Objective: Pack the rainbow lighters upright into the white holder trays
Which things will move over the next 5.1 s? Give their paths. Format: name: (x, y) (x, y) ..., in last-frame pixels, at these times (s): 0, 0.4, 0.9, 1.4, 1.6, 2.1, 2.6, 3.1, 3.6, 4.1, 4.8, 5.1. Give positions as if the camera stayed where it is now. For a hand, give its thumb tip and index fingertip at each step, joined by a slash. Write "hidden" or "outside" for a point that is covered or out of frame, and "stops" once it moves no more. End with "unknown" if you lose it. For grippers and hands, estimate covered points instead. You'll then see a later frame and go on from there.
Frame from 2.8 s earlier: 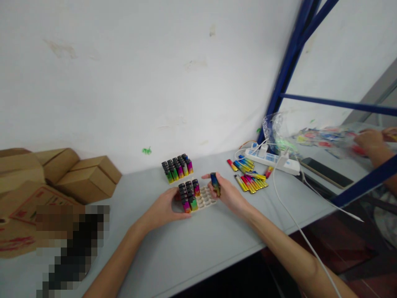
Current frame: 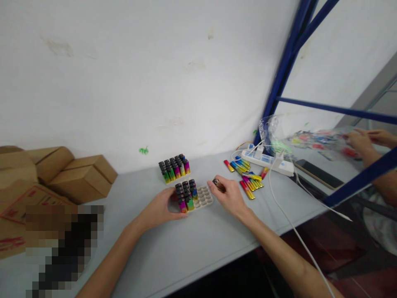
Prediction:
silver and gold lighter: (219, 185) (219, 185) (206, 188) (198, 196) (197, 197) (196, 199) (196, 198) (196, 198) (196, 198) (196, 198) (196, 198) hidden
red and gold lighter: (246, 190) (246, 190) (246, 190) (246, 190) (246, 190) (246, 190) (244, 184) (229, 188) (220, 191) (217, 191) (204, 196) (199, 199)
right hand: (208, 183)/(219, 192) (211, 185)/(220, 193) (203, 188)/(202, 191) (195, 197)/(196, 192) (194, 198)/(195, 193) (196, 199)/(197, 195) (239, 184)/(238, 182) (225, 188)/(221, 188) (215, 179)/(222, 197) (211, 182)/(217, 196) (201, 197)/(200, 191) (199, 202)/(197, 195)

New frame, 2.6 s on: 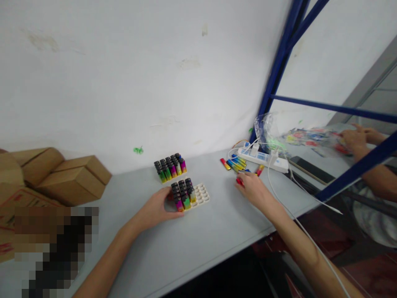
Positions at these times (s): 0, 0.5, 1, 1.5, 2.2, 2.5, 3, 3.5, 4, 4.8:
red and gold lighter: (240, 182) (225, 186) (216, 189) (212, 189) (199, 195) (194, 198) stops
red and gold lighter: (225, 165) (225, 165) (225, 165) (225, 165) (225, 165) (225, 165) (225, 165) (225, 165) (215, 167) (208, 170)
right hand: (235, 182)/(234, 180) (221, 186)/(217, 187) (211, 177)/(218, 195) (207, 180)/(213, 195) (197, 196)/(196, 190) (195, 201)/(194, 194) (193, 203)/(193, 198) (206, 185)/(206, 183) (220, 169)/(214, 169) (203, 174)/(204, 170)

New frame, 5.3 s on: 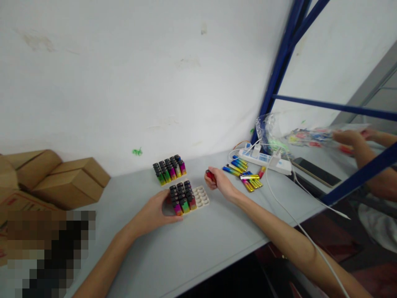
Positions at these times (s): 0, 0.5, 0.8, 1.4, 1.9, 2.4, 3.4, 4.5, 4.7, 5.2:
red and gold lighter: (211, 176) (208, 178) (202, 177) (194, 188) (193, 190) (193, 190) (193, 190) (193, 190) (193, 190) hidden
blue and gold lighter: (231, 171) (231, 171) (231, 171) (231, 171) (223, 172) (215, 172) (218, 171) (201, 189) (198, 190) (196, 190)
right hand: (206, 167)/(213, 182) (205, 166)/(207, 182) (199, 173)/(195, 180) (193, 190)/(190, 186) (216, 171)/(213, 169) (211, 176)/(210, 172) (213, 166)/(217, 176) (196, 188)/(201, 190) (194, 189)/(201, 192) (190, 199)/(199, 194)

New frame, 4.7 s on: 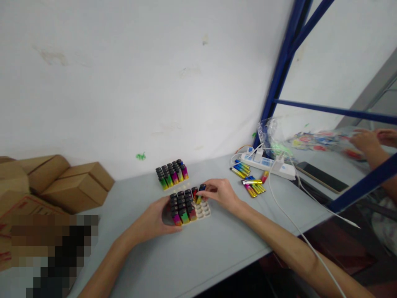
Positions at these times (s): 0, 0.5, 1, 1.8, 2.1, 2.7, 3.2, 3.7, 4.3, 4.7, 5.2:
silver and gold lighter: (238, 172) (238, 172) (238, 172) (232, 172) (231, 172) (213, 177) (215, 182) (214, 179) (203, 197) (199, 200) (197, 202)
right hand: (196, 194)/(203, 197) (192, 203)/(201, 199) (195, 203)/(196, 193) (226, 169)/(223, 167) (233, 175)/(230, 172) (209, 175)/(207, 183) (211, 175)/(217, 187) (214, 168)/(207, 183) (199, 196)/(202, 192) (195, 201)/(199, 200) (208, 185)/(211, 183)

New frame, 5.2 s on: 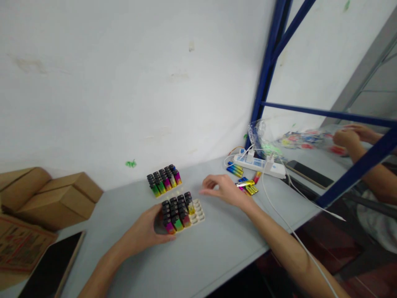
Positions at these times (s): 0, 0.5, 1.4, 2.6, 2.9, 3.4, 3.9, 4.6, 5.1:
silver and gold lighter: (244, 184) hidden hidden (222, 201) (207, 178) (204, 185) (205, 182) (195, 205) (192, 212)
blue and gold lighter: hidden hidden (223, 185) (211, 197) (211, 197) hidden hidden hidden hidden
blue and gold lighter: hidden hidden (220, 189) (204, 201) stops
blue and gold lighter: hidden (230, 165) (220, 178) (214, 180) stops
magenta and gold lighter: (244, 194) (244, 194) (242, 192) (225, 216) stops
red and gold lighter: (257, 177) (257, 177) (256, 178) hidden hidden (229, 191) stops
right hand: (202, 190)/(205, 187) (234, 172)/(232, 173) (231, 190)/(227, 180) (216, 206)/(217, 202) (204, 183)/(203, 183) (200, 173)/(206, 191) (204, 170)/(200, 187) (193, 206)/(193, 201) (190, 212)/(197, 205)

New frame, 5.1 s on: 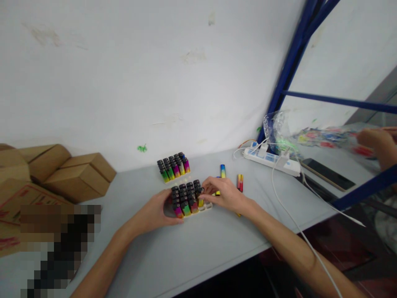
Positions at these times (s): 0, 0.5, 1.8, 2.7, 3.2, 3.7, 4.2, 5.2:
blue and gold lighter: hidden hidden (217, 172) (219, 175) (209, 196) (202, 202) stops
blue and gold lighter: (212, 190) (212, 190) (212, 190) (212, 190) (212, 190) (212, 190) (212, 190) (219, 173)
right hand: (198, 199)/(204, 193) (204, 198)/(206, 188) (213, 170)/(211, 172) (219, 160)/(209, 178) (207, 196)/(206, 191) (199, 208)/(203, 200) (211, 181)/(214, 181) (216, 164)/(217, 180)

